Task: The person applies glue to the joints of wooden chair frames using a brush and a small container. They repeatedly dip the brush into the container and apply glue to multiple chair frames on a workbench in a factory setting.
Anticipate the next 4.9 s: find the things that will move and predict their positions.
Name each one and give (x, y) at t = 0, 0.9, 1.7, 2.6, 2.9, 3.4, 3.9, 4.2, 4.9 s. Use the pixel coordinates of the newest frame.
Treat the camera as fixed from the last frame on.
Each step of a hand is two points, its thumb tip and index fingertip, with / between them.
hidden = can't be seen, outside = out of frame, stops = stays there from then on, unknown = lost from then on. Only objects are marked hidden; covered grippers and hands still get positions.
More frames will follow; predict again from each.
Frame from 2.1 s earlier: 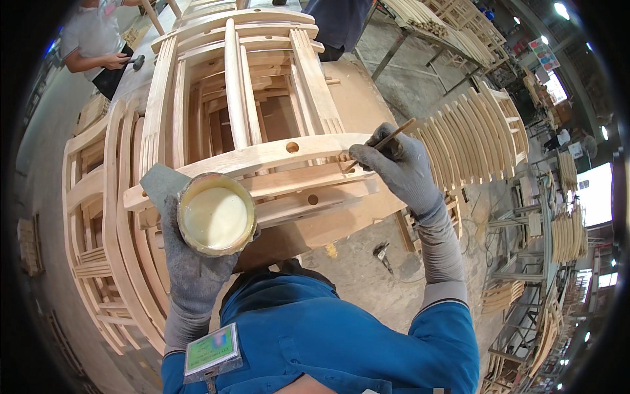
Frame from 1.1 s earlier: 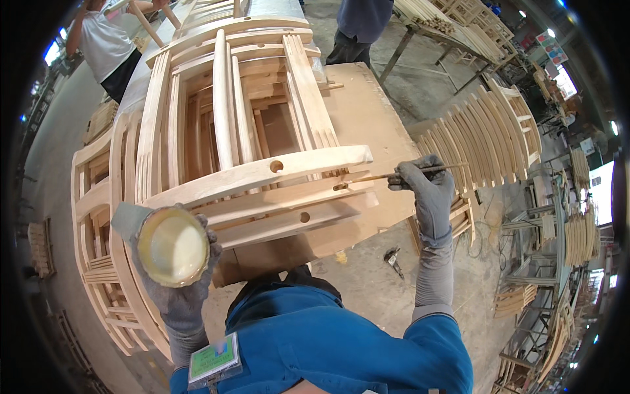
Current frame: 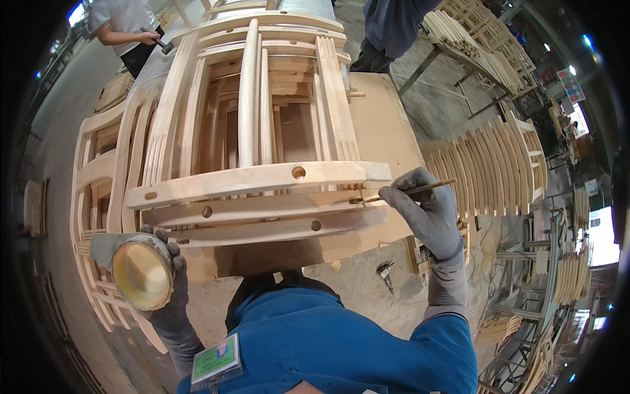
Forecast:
small glue cup with flat grey blade: (143, 273) (194, 329) outside outside outside outside outside outside outside
thin wooden glue brush: (406, 192) (375, 200) (142, 351) (131, 342) (130, 322) (136, 314) (131, 323) (132, 322) (135, 320)
left hand: (125, 272)/(144, 228) (160, 333)/(178, 306) outside/(144, 391) outside outside outside outside outside outside
right hand: (387, 194)/(396, 193) (401, 195)/(390, 196) (142, 352)/(139, 349) (131, 343)/(126, 339) (131, 323)/(128, 320) (133, 313)/(133, 305) (125, 320)/(125, 313) (118, 326)/(118, 315) (138, 326)/(131, 322)

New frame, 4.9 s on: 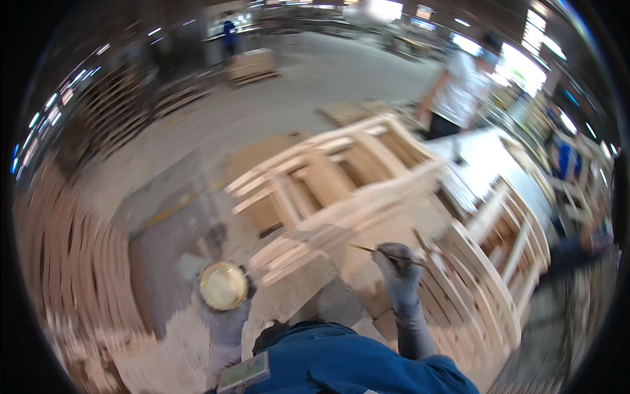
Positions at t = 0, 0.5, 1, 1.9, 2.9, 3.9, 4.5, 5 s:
small glue cup with flat grey blade: (223, 286) (313, 240) (354, 239) (379, 256) (359, 261) (357, 266) (361, 259) (390, 260)
thin wooden glue brush: (388, 255) (443, 309) (432, 357) outside (429, 376) (393, 297) (396, 304) (371, 297)
left hand: (200, 283)/(221, 268) (294, 221)/(323, 227) (345, 223)/(362, 228) (385, 245)/(399, 250) (354, 234)/(373, 254) (356, 234)/(376, 257) (361, 239)/(370, 251) (386, 247)/(389, 245)
right hand: (378, 258)/(383, 251) (433, 301)/(438, 299) (428, 345)/(435, 346) (427, 390)/outside (426, 367)/(434, 369) (378, 289)/(392, 291) (386, 312)/(393, 304) (355, 314)/(365, 299)

